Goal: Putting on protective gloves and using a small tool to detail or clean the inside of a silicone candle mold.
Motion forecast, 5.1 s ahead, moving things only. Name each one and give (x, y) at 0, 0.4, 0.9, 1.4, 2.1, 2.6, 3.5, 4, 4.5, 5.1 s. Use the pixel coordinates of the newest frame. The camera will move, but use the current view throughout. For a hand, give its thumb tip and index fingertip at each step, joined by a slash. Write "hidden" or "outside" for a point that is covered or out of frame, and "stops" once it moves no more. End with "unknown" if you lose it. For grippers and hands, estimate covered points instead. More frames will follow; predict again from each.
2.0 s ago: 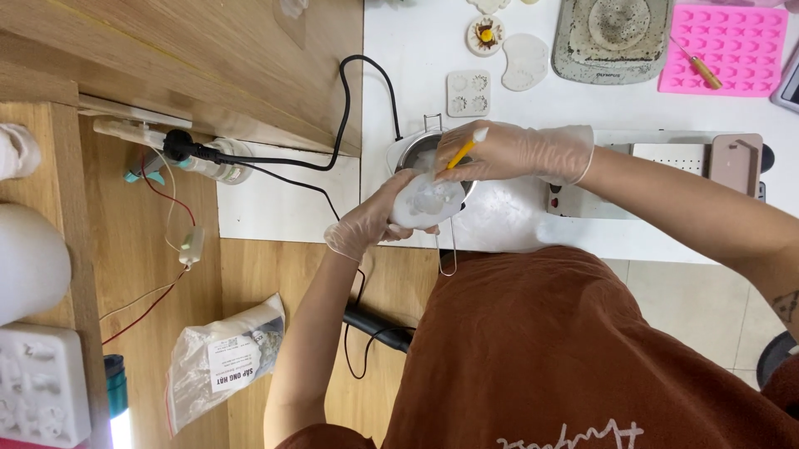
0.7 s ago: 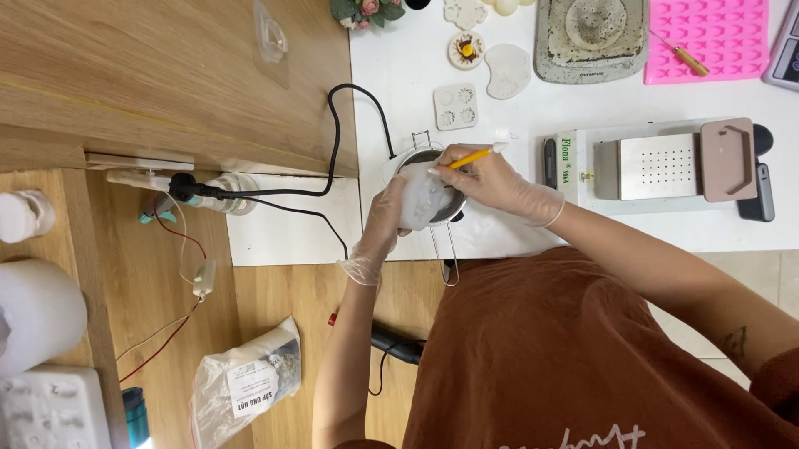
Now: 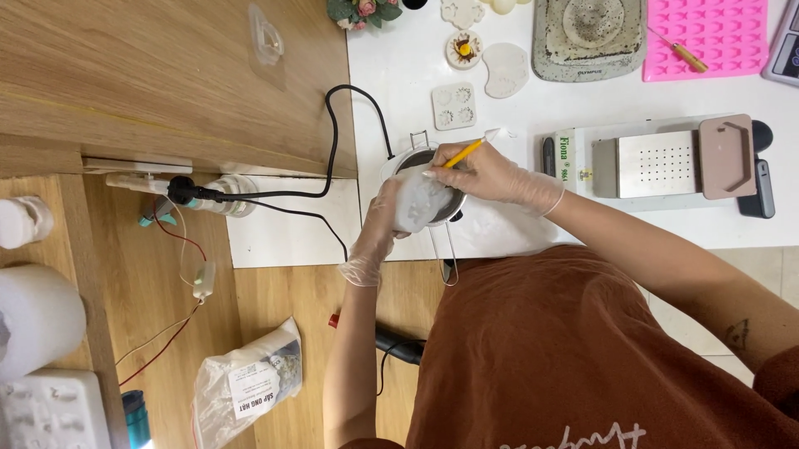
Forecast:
yellow-handled sculpting tool: (463, 155) (471, 191) (465, 222) (465, 161) (456, 153) (462, 181) (467, 159) (465, 152) (454, 170) (452, 172)
left hand: (392, 175)/(414, 185) (391, 186)/(416, 189) (391, 195)/(414, 197) (391, 181)/(414, 189) (385, 180)/(404, 187) (375, 175)/(396, 183) (385, 175)/(406, 187) (385, 181)/(402, 188) (389, 176)/(404, 184) (399, 179)/(406, 191)
right hand: (430, 176)/(436, 175) (433, 185)/(441, 183) (437, 209)/(444, 200) (434, 179)/(447, 175) (431, 180)/(438, 178) (436, 194)/(436, 183) (428, 177)/(441, 179) (430, 175)/(439, 181) (427, 190)/(431, 183) (429, 194)/(438, 188)

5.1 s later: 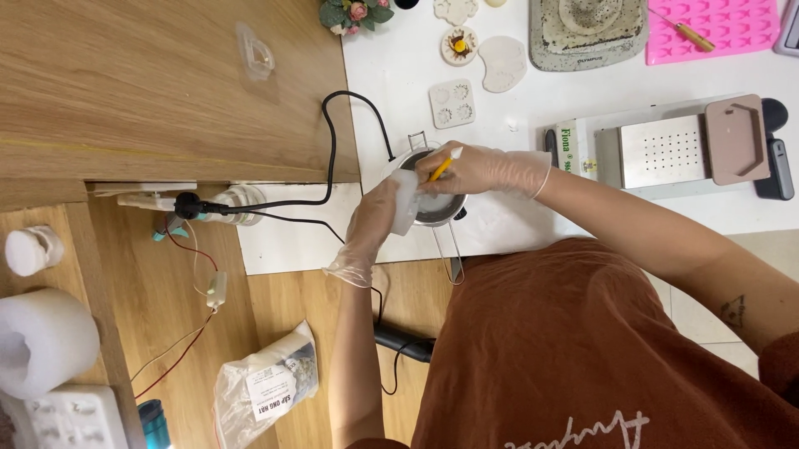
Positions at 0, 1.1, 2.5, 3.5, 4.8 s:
translucent white silicone mold: (403, 201) (422, 191) (429, 209) (426, 208) (411, 207)
yellow-handled sculpting tool: (441, 168) (509, 157) (621, 259) (608, 267) (498, 196)
left hand: (389, 178)/(399, 189) (430, 198)/(397, 168) (443, 218)/(399, 183) (437, 217)/(394, 186) (384, 200)/(402, 194)
right hand: (420, 192)/(429, 185) (468, 172)/(471, 174) (602, 240)/(590, 249) (584, 257)/(590, 260) (454, 187)/(459, 182)

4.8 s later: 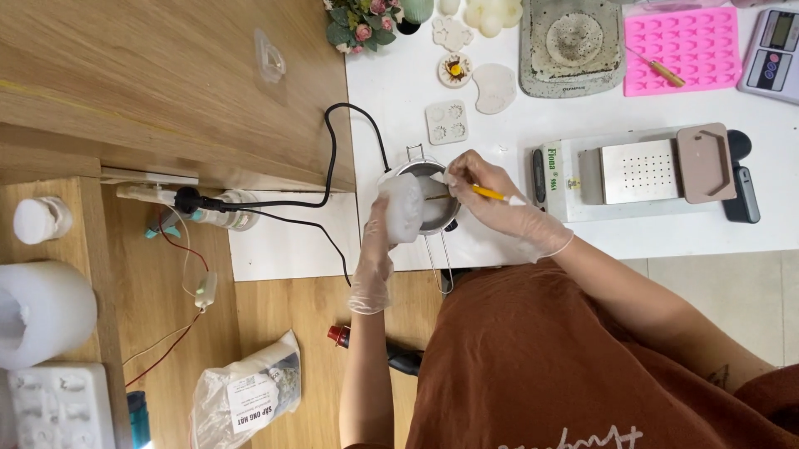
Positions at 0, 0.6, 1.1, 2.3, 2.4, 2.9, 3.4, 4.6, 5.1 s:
translucent white silicone mold: (402, 208) (409, 200) (415, 201) (404, 209) (396, 208) (392, 221) (510, 224) (753, 164) (765, 157)
yellow-handled sculpting tool: (487, 193) (454, 201) (464, 191) (452, 223) (462, 213) (505, 194) (610, 231) (722, 162) (722, 145)
left hand: (375, 198)/(394, 196) (398, 183)/(405, 194) (407, 185)/(405, 192) (376, 193)/(398, 187) (368, 195)/(395, 188) (360, 221)/(401, 174) (510, 227)/(454, 172) (692, 192)/(608, 172) (693, 182)/(615, 165)
right hand: (445, 183)/(450, 180) (437, 209)/(432, 200) (443, 205)/(434, 199) (436, 228)/(430, 214) (436, 223)/(432, 212) (484, 186)/(476, 189) (592, 203)/(561, 194) (678, 161)/(689, 138) (690, 132)/(688, 126)

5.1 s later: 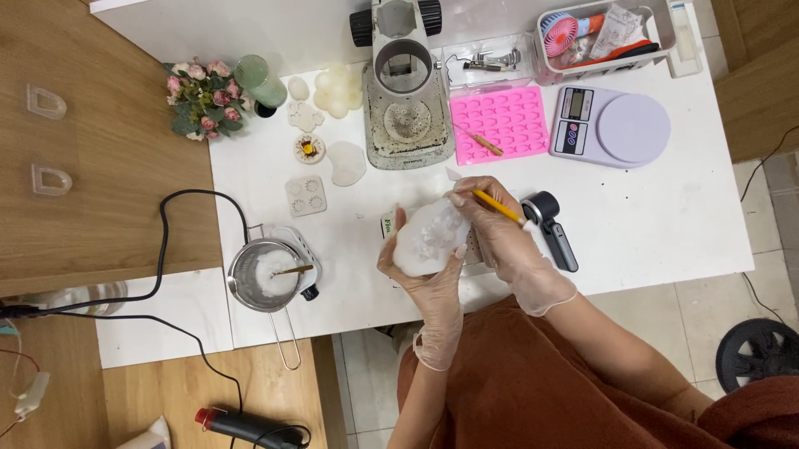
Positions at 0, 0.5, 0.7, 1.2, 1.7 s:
translucent white silicone mold: (432, 237) (445, 232) (447, 230) (416, 263) (416, 263)
yellow-handled sculpting tool: (494, 205) (479, 183) (473, 183) (433, 227) (354, 267)
left hand: (464, 243)/(397, 234) (470, 246)/(417, 221) (483, 240)/(424, 217) (390, 226)/(406, 213) (284, 261)/(272, 260)
right hand: (466, 195)/(465, 190) (490, 171)/(460, 176) (490, 163)/(452, 178) (438, 218)/(413, 220) (336, 273)/(329, 268)

